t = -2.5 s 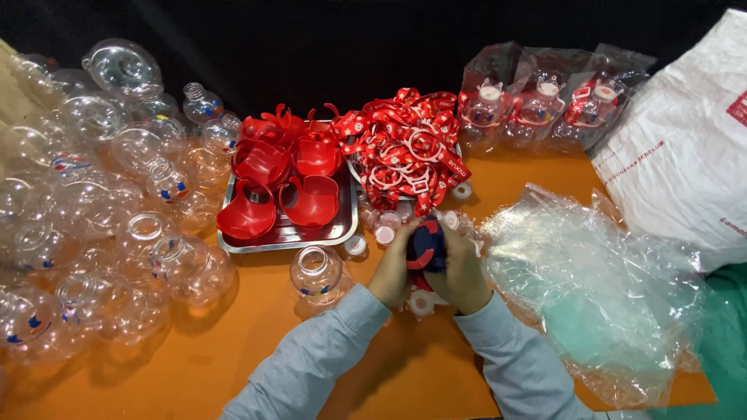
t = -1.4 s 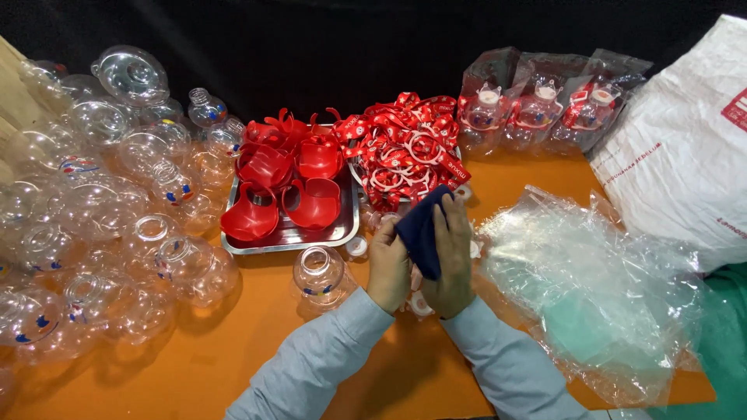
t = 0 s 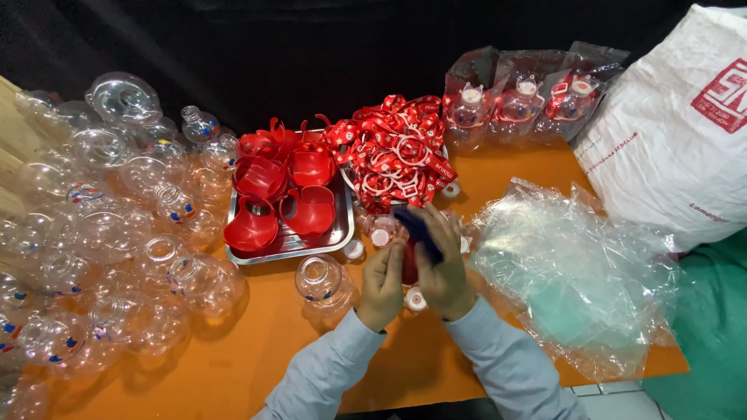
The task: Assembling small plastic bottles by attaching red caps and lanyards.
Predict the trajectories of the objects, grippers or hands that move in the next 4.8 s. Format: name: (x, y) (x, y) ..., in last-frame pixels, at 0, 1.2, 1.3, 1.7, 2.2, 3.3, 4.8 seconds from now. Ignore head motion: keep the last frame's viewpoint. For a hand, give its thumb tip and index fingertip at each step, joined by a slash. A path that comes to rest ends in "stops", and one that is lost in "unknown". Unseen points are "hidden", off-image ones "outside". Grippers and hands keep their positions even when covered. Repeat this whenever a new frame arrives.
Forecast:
navy cleaning cloth: (418, 233) (431, 321) (419, 316) (407, 318) stops
red plastic bottle sleeve: (409, 264) (365, 306) (370, 307) (400, 304) (386, 314) (394, 334) (332, 254)
clear plastic bottle: (323, 289) (323, 289) (323, 289) (323, 289) (326, 282) (356, 324) (333, 250)
left hand: (394, 245)/(409, 268) (343, 330)/(356, 320) (348, 332)/(359, 319) (375, 328)/(380, 316) (350, 286)/(313, 261) (373, 351)/(365, 274) (358, 286)/(335, 237)
right hand: (419, 240)/(410, 210) (435, 309)/(426, 301) (419, 310)/(421, 292) (425, 298)/(416, 299) (408, 293)/(398, 300) (377, 298)/(381, 317) (345, 280)/(352, 229)

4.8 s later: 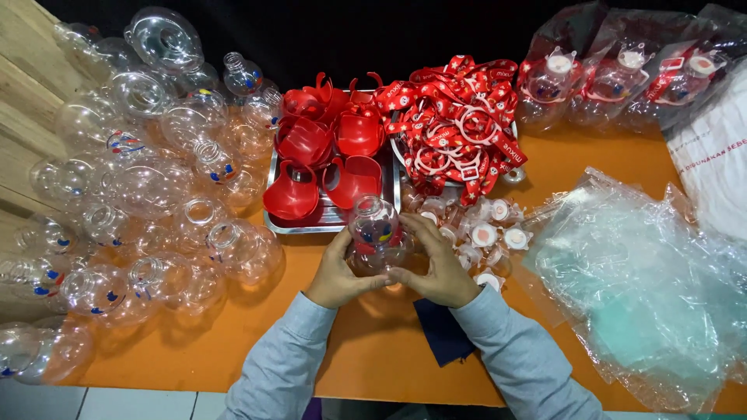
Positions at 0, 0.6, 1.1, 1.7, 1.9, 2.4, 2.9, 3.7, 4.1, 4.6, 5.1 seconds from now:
red plastic bottle sleeve: (376, 243) (381, 262) (391, 265) stops
clear plastic bottle: (377, 238) (380, 254) (390, 258) (395, 261) stops
red lanyard with pink ring: hidden hidden hidden hidden hidden hidden (476, 131) (483, 140) (520, 179) (540, 225) (551, 236)
left hand: (401, 281)/(380, 224) (393, 291)/(382, 230) (397, 293)/(378, 224) (392, 290)/(375, 217) (382, 284)/(373, 216) (361, 271)/(367, 221) (369, 208)/(383, 199) (482, 125)/(474, 92) (529, 137)/(518, 145) (554, 185)/(543, 171) (313, 264)/(342, 239)
right hand: (388, 273)/(399, 216) (390, 285)/(398, 233) (443, 220)/(433, 223) (473, 203)/(473, 201) (485, 201)/(485, 197) (461, 202)/(463, 195) (470, 149)/(495, 126) (481, 155)/(496, 128) (534, 201)/(531, 171) (610, 161)/(577, 185) outside

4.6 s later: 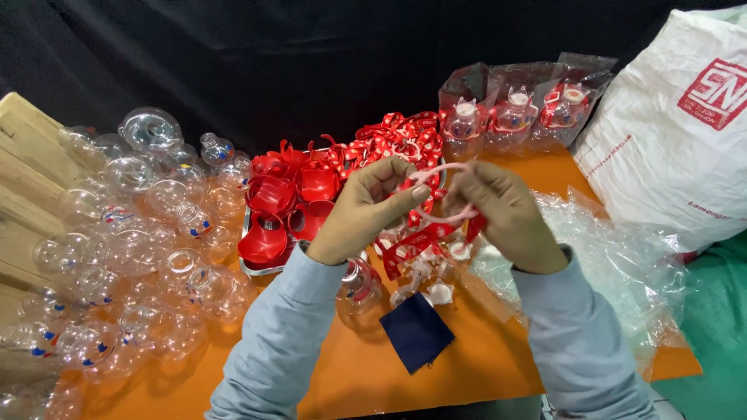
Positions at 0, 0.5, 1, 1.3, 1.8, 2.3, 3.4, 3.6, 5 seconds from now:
red lanyard with pink ring: (430, 224) (434, 229) (405, 278) (396, 272) (378, 326) (356, 342) (370, 341) stops
left hand: (425, 192)/(421, 185) (270, 282)/(289, 258) (303, 352)/(314, 316) (300, 335)/(294, 317) (318, 345)/(315, 304) (332, 289)/(327, 303) (327, 269)/(331, 284) (331, 275)/(335, 290) (329, 276)/(336, 292)
right hand: (465, 172)/(451, 192) (585, 120)/(577, 146) (491, 169)/(469, 200) (470, 185)/(452, 209) (376, 277)/(361, 301) (365, 286)/(373, 299) (373, 261)/(374, 280) (377, 267)/(376, 281) (378, 268)/(381, 288)

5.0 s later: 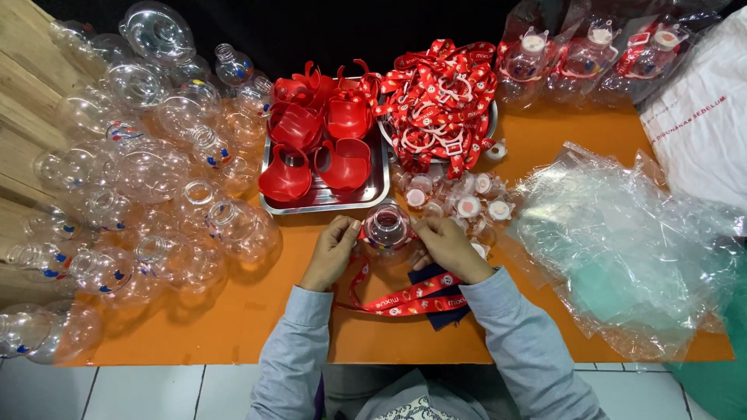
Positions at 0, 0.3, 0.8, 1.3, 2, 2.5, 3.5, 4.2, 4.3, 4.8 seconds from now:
red plastic bottle sleeve: (388, 238) (388, 238) (388, 238) (381, 233) (386, 232) (382, 235) (373, 240) (362, 245) stops
left hand: (357, 221)/(362, 238) (359, 221)/(362, 233) (384, 260)/(361, 205) (393, 253)/(383, 204) (401, 250)/(387, 207) (403, 249)/(387, 209) (405, 249)/(386, 210) stops
right hand: (411, 218)/(411, 239) (411, 221)/(416, 241) (420, 218)/(419, 232) (431, 192)/(435, 186) (411, 207)/(424, 195) (414, 198)/(418, 179) (391, 200)/(387, 201) (385, 230)/(390, 203) (379, 230)/(401, 205) (376, 231)/(388, 189)

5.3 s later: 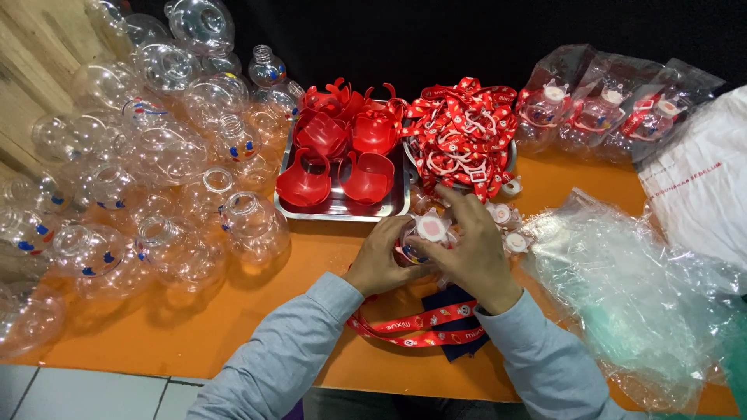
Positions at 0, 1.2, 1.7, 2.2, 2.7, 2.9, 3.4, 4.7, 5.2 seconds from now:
red plastic bottle sleeve: (407, 251) (406, 252) (406, 252) (409, 250) (416, 256) (420, 252) (415, 275) (399, 242) (402, 238)
clear plastic bottle: (414, 246) (414, 247) (414, 247) (417, 245) (420, 248) (422, 242) (416, 257) (402, 227) (406, 224)
red lanyard with pink ring: (417, 325) (415, 326) (414, 326) (414, 324) (415, 325) (414, 327) (404, 341) (405, 327) (437, 312)
white and pink bottle cap: (431, 228) (432, 229) (432, 228) (433, 227) (429, 217) (428, 200) hidden (403, 260) (413, 256)
left hand: (434, 268)/(415, 227) (433, 269)/(417, 228) (433, 266)/(417, 226) (433, 276)/(417, 226) (424, 290)/(416, 206) (434, 291)/(403, 196) (406, 241)/(384, 212) (362, 218)/(366, 213) (483, 301)/(481, 294)
right hand: (412, 243)/(438, 187) (418, 247)/(444, 186) (415, 242)/(442, 187) (420, 246)/(447, 197) (427, 265)/(444, 209) (429, 267)/(448, 208) (416, 295)/(426, 225) (450, 233)/(444, 255) (555, 284)/(566, 274)

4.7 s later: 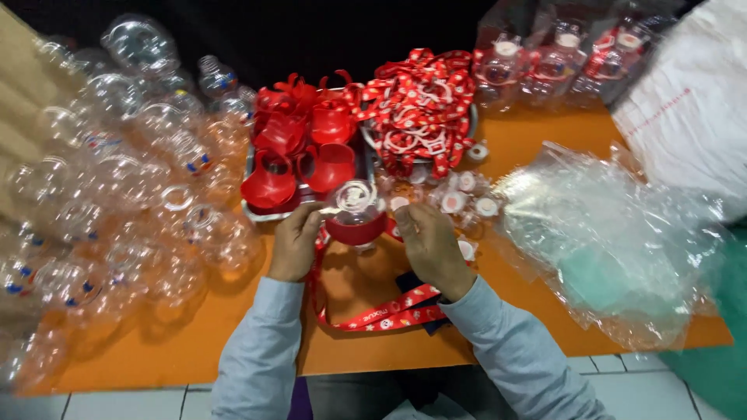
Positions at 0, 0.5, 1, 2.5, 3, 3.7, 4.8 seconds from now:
red lanyard with pink ring: (376, 308) (392, 291) stops
clear plastic bag: hidden hidden (580, 235) (466, 242) (441, 225) (490, 185) (469, 189)
left hand: (317, 211)/(325, 205) (429, 273)/(427, 266) (551, 291)/(549, 250) (443, 254)/(442, 225) (373, 197)/(382, 197) (409, 264)/(414, 236) (393, 245)/(396, 231)
right hand: (396, 212)/(401, 233) (510, 244)/(521, 233) (587, 257)/(634, 239) (511, 230)/(503, 225) (515, 175)/(487, 184) (616, 132)/(584, 123) (584, 161)/(556, 149)

